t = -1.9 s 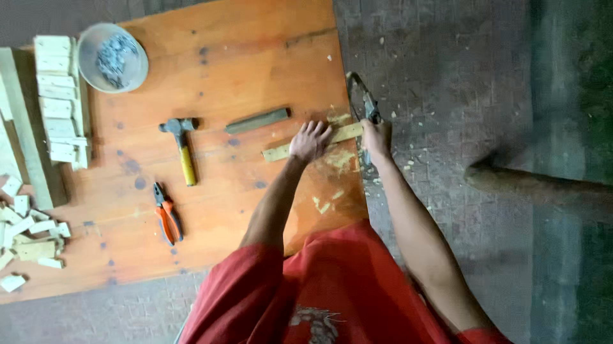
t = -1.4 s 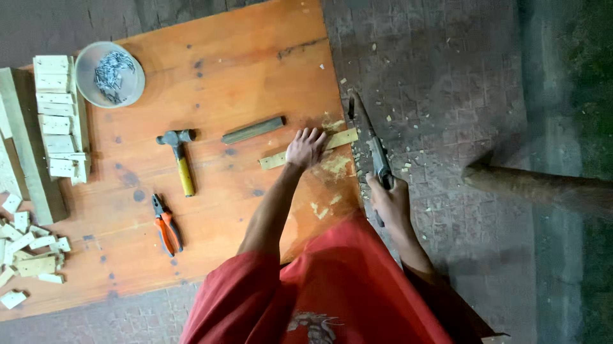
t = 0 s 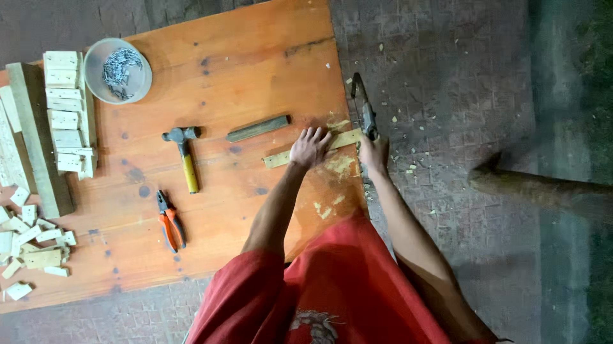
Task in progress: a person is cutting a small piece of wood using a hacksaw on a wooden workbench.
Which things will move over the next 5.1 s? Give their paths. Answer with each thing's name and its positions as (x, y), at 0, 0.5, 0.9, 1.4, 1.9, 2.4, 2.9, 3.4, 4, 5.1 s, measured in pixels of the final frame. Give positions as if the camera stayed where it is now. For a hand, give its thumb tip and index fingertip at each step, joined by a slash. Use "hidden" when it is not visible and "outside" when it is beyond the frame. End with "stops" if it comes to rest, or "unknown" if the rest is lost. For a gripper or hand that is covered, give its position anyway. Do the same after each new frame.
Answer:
hacksaw with grey handle: (368, 118) (381, 163) (373, 132) (379, 160) (373, 124) (389, 172) (377, 139) (390, 158) (381, 114) (379, 134)
right hand: (361, 138)/(361, 148) (368, 185)/(369, 205) (363, 149)/(364, 170) (367, 189)/(374, 203) (363, 145)/(366, 158) (378, 203)/(379, 223) (366, 164)/(370, 177) (381, 182)/(385, 202) (373, 123)/(370, 137) (369, 151)/(372, 167)

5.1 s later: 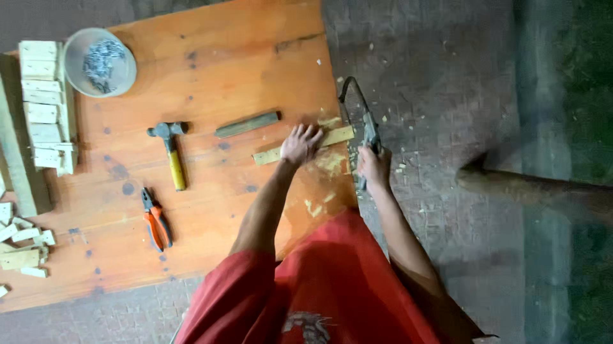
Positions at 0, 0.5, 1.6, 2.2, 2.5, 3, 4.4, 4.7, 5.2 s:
hacksaw with grey handle: (370, 130) (386, 139) (376, 147) (368, 127) (362, 125) (372, 141) (370, 148) (371, 142) (367, 130)
right hand: (359, 147)/(363, 163) (376, 155)/(380, 173) (366, 174)/(367, 188) (359, 151)/(362, 162) (354, 152)/(356, 161) (363, 166)/(365, 178) (361, 172)/(361, 183) (363, 163)/(367, 184) (358, 154)/(361, 164)

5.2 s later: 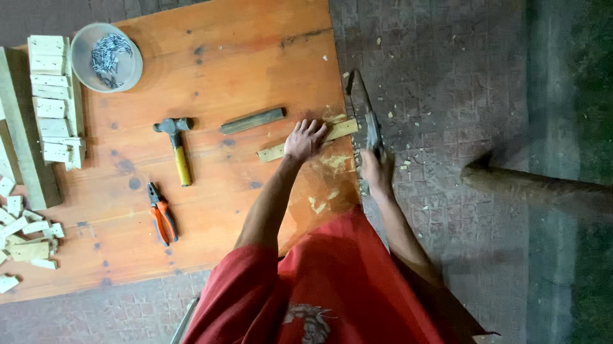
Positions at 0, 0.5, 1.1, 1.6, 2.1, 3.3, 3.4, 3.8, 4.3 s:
hacksaw with grey handle: (372, 127) (368, 118) (379, 139) (377, 151) (372, 123) (373, 140) (366, 129) (374, 134) (375, 134)
thin pale wooden strip: (332, 133) (332, 133) (333, 134) (332, 133) (333, 135) (331, 139) (332, 138) (335, 145) (331, 130)
left hand: (323, 143)/(326, 127) (325, 140)/(326, 127) (325, 145)/(325, 128) (327, 144)/(325, 128) (326, 141)/(328, 128) (325, 149)/(327, 131) (324, 150)/(326, 131) (325, 151)/(331, 139) (327, 143)/(324, 126)
right hand: (362, 151)/(365, 161) (359, 140)/(363, 155) (366, 160)/(368, 178) (367, 182)/(369, 194) (361, 146)/(363, 157) (361, 167)/(365, 182) (355, 152)/(367, 166) (364, 156)/(362, 169) (366, 158)/(368, 171)

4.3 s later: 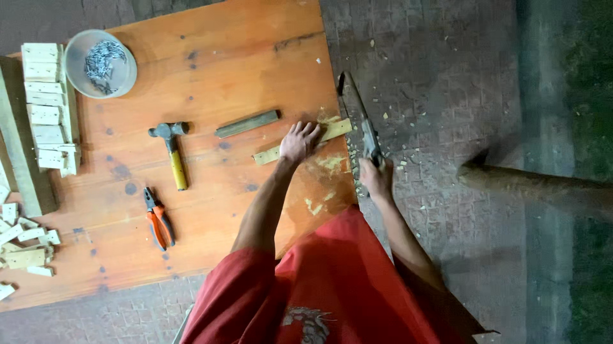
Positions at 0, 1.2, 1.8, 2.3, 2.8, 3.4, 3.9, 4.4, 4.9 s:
hacksaw with grey handle: (369, 136) (360, 120) (363, 118) (354, 126) (388, 146) (392, 168) (392, 183) (391, 173) (382, 160)
right hand: (360, 160)/(363, 173) (355, 139)/(363, 152) (357, 134)/(364, 147) (351, 141)/(358, 151) (382, 169)/(388, 182) (386, 189)/(389, 203) (387, 204)/(391, 218) (383, 197)/(387, 211) (374, 188)/(377, 210)

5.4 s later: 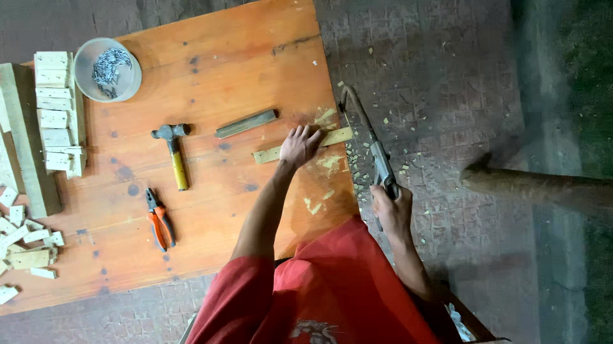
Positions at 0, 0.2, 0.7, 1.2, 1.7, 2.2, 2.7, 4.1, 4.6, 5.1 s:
hacksaw with grey handle: (378, 158) (376, 158) (356, 121) (360, 135) (353, 121) (364, 155) (356, 122) (357, 105) (370, 154) (356, 108)
right hand: (373, 188)/(379, 211) (370, 188)/(376, 210) (349, 148)/(353, 160) (351, 166)/(360, 179) (345, 145)/(351, 159) (357, 185)/(364, 204) (349, 147)/(352, 160) (349, 123)/(348, 134) (362, 183)/(369, 208) (349, 131)/(352, 141)

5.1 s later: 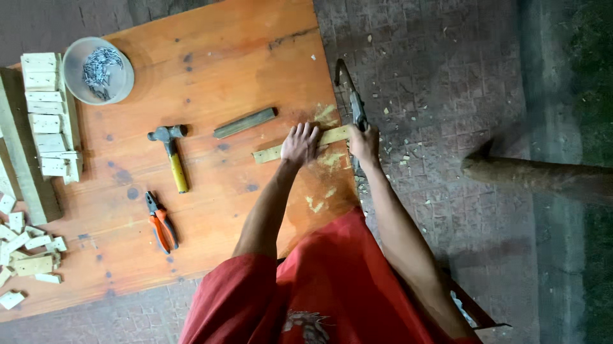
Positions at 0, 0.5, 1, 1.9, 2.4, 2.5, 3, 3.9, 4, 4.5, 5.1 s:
hacksaw with grey handle: (356, 107) (364, 148) (370, 147) (374, 160) (351, 102) (352, 102) (358, 161) (360, 140) (367, 162) (353, 107) (364, 157)
right hand: (349, 130)/(353, 141) (357, 182)/(355, 190) (361, 174)/(367, 194) (367, 190)/(372, 218) (347, 126)/(348, 136) (348, 124)/(350, 134) (351, 196)/(358, 217) (351, 167)/(359, 185) (362, 199)/(366, 217) (350, 130)/(353, 138) (354, 189)/(361, 210)

